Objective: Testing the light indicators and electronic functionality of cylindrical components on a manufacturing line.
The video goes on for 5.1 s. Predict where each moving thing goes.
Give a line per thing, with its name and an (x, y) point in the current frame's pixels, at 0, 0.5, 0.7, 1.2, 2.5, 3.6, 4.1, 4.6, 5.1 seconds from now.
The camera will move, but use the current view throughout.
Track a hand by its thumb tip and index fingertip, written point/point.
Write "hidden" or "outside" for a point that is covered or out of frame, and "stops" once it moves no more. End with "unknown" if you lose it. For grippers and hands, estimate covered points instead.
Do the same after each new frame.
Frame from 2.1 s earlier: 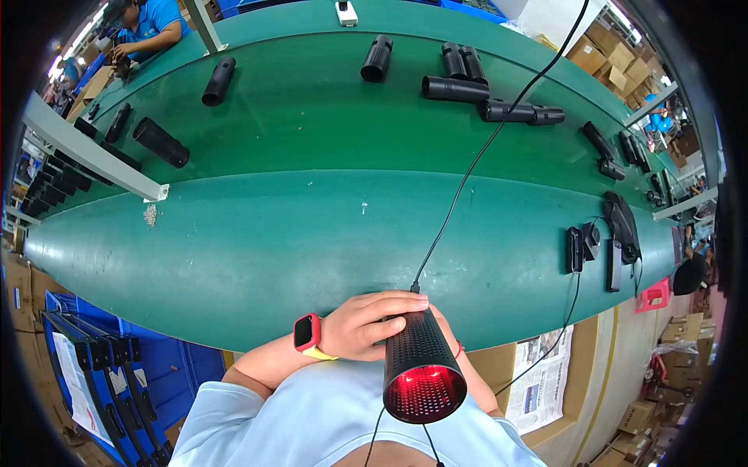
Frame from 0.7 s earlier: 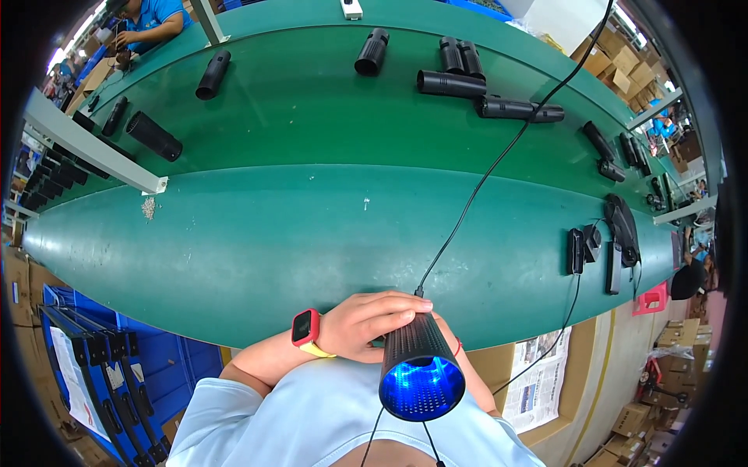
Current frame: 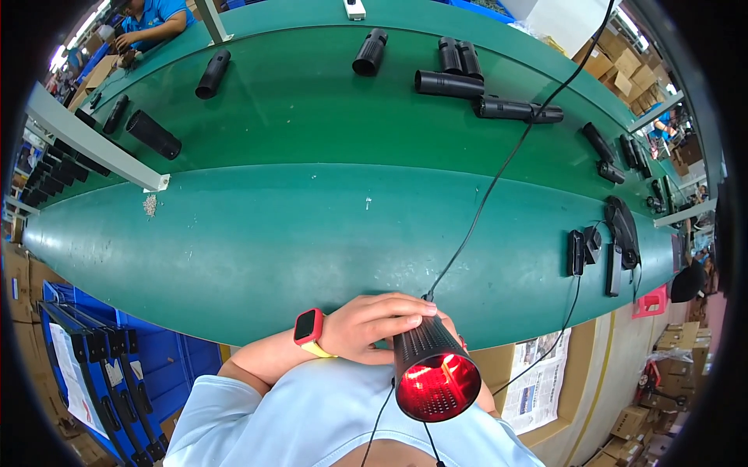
black perforated cylinder: (432, 364) (437, 370) (439, 367) (442, 366) (362, 246) (226, 118) stops
black perforated cylinder: (449, 85) (449, 85) (449, 85) (449, 85) (449, 85) (449, 85) (449, 85) (428, 87) (414, 205)
black power cable: (505, 163) (507, 160) (515, 162) (507, 160) (594, 259) (516, 116) (483, 123) (492, 113) (548, 149)
left hand: (409, 350)/(426, 322) (418, 345)/(433, 320) (422, 343)/(439, 321) (426, 345)/(449, 313) (383, 272)/(387, 214) (243, 111)/(213, 108) (428, 101)/(423, 62) (421, 109)/(401, 103) (400, 212)/(424, 205)
right hand: (415, 323)/(404, 311) (426, 317)/(414, 310) (422, 317)/(411, 310) (429, 322)/(418, 316) (526, 284)/(534, 275) (492, 234)/(492, 226) (493, 239)/(496, 236) (496, 237)/(501, 235) (467, 284)/(469, 272)

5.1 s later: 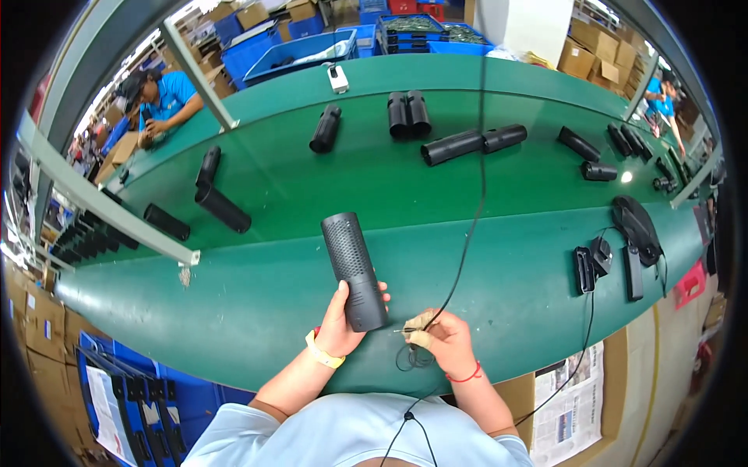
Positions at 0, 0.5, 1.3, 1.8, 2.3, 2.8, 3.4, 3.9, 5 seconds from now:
black perforated cylinder: (354, 271) (359, 286) (395, 294) (385, 294) (422, 319) (422, 279) (411, 310) (412, 307) (405, 323)
black power cable: (483, 187) (485, 196) (501, 190) (581, 218) (561, 194) (495, 162) (478, 173) (474, 170) (464, 192)
left hand: (343, 278)/(371, 268) (381, 331)/(363, 290) (402, 332)/(383, 285) (402, 335)/(389, 285) (421, 364)/(418, 304) (424, 342)/(407, 272) (425, 364)/(409, 309) (426, 364)/(409, 306) (418, 371)/(408, 320)
right hand: (412, 334)/(414, 324) (390, 362)/(398, 360) (422, 361)/(427, 353) (428, 355)/(430, 346) (451, 335)/(453, 317) (448, 337)/(440, 330) (437, 339)/(425, 325) (440, 340)/(423, 330) (433, 351)/(418, 342)

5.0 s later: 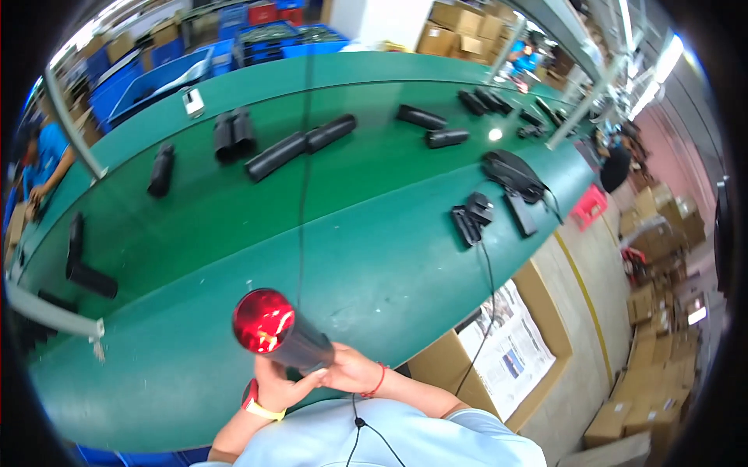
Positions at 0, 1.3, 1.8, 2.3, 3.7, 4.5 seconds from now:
black perforated cylinder: (283, 333) (366, 382) (367, 393) (379, 392) (274, 329) (285, 320)
black power cable: (304, 187) (356, 169) (354, 175) (361, 177) (378, 183) (361, 199)
left hand: (317, 375)/(282, 329) (344, 383)/(324, 347) (351, 385)/(332, 355) unknown
right hand: (324, 352)/(306, 347) (335, 354)/(318, 341) (339, 352)/(324, 335) (357, 355)/(339, 342) (351, 333)/(344, 328) (343, 351)/(341, 338)

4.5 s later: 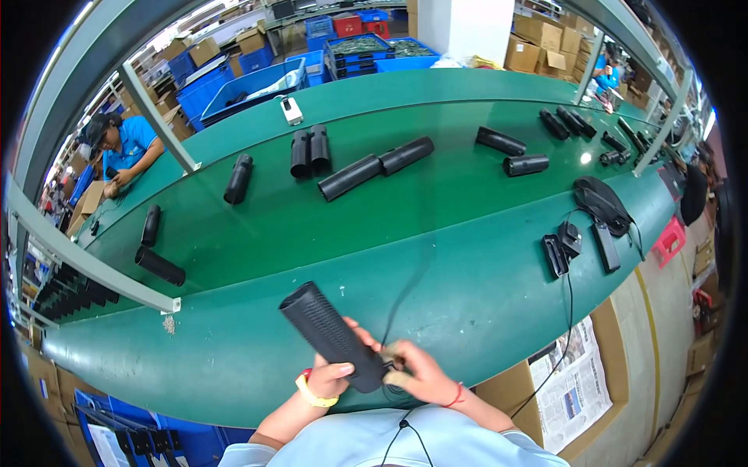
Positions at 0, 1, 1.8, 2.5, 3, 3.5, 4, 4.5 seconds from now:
black perforated cylinder: (334, 336) (224, 229) stops
black perforated cylinder: (349, 177) (349, 177) (329, 275) (339, 325) (368, 322) (371, 315) (368, 317) (353, 324)
black power cable: (425, 228) (407, 182) (419, 202) (458, 220) (457, 204) (491, 213) (502, 218) (527, 210)
left hand: (339, 366)/(345, 324) (294, 232)/(256, 222) (321, 290)/(339, 286) (348, 357)/(340, 322) (379, 358)/(360, 320) (382, 343)/(372, 313) (383, 351)/(369, 316) (386, 366)/(365, 320)
right hand: (386, 372)/(386, 360) (431, 303)/(430, 297) (422, 314)/(419, 307) (376, 387)/(375, 376) (397, 377)/(400, 367) (427, 361)/(427, 354) (408, 369)/(409, 359) (413, 368)/(416, 358)

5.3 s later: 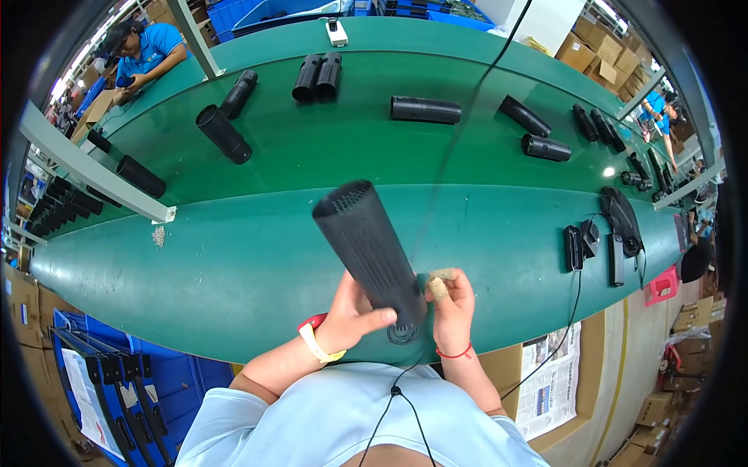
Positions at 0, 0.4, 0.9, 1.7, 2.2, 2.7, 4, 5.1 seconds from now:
black perforated cylinder: (370, 255) (402, 249) (398, 256) (439, 363) (434, 347) (428, 355) (380, 275) (365, 251)
black power cable: (451, 146) (469, 117) (481, 125) (472, 162) (452, 156) (452, 161) (472, 145) (466, 125)
left hand: (396, 328)/(397, 258) (400, 322)/(396, 246) (409, 335)/(397, 258) (419, 350)/(438, 325) (422, 339)/(431, 310) (416, 341)/(429, 300) (412, 311)/(405, 261) (349, 257)/(376, 228)
right hand: (426, 289)/(430, 275) (416, 313)/(407, 303) (417, 315)/(402, 304) (415, 322)/(404, 310) (423, 317)/(416, 301) (428, 311)/(415, 301) (409, 306)/(400, 295) (419, 296)/(424, 291)

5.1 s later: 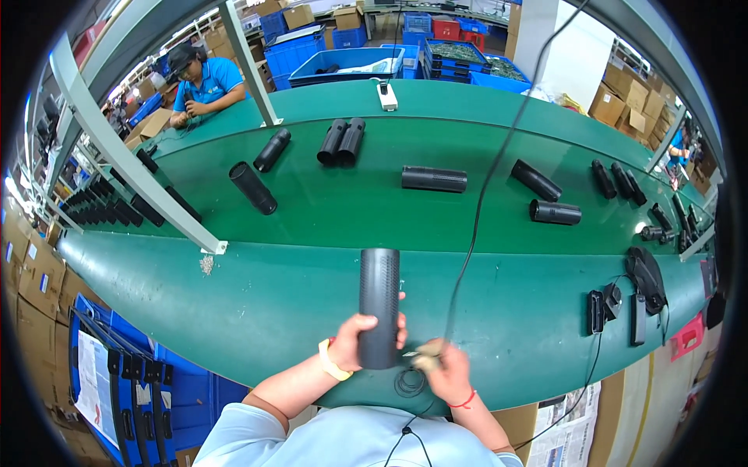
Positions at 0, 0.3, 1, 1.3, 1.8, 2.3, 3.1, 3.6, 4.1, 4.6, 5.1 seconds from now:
black perforated cylinder: (379, 308) (309, 208) (299, 198) stops
black perforated cylinder: (434, 179) (434, 179) (442, 178) (432, 184) (394, 301) (414, 323) (396, 301) (406, 311) (415, 319) (441, 291) (449, 315)
black power cable: (482, 198) (567, 225) (458, 171) (489, 175) (535, 217) (527, 223) (564, 250) (568, 229) (553, 227) (531, 192) (523, 179)
left hand: (365, 312)/(393, 289) (323, 216)/(312, 202) (415, 187)/(411, 161) (421, 203)/(411, 201) (398, 332)/(399, 307) (415, 363)/(417, 326) (404, 326)/(400, 296) (419, 345)/(410, 305) (416, 353)/(419, 309) (437, 339)/(422, 284) (444, 358)/(430, 303)
right hand: (425, 353)/(429, 348) (476, 310)/(474, 302) (446, 322)/(443, 314) (455, 320)/(455, 310) (424, 357)/(424, 351) (426, 382)/(431, 368) (451, 348)/(449, 338) (439, 357)/(444, 344) (453, 344)/(457, 330) (453, 344)/(444, 333) (457, 347)/(448, 335)

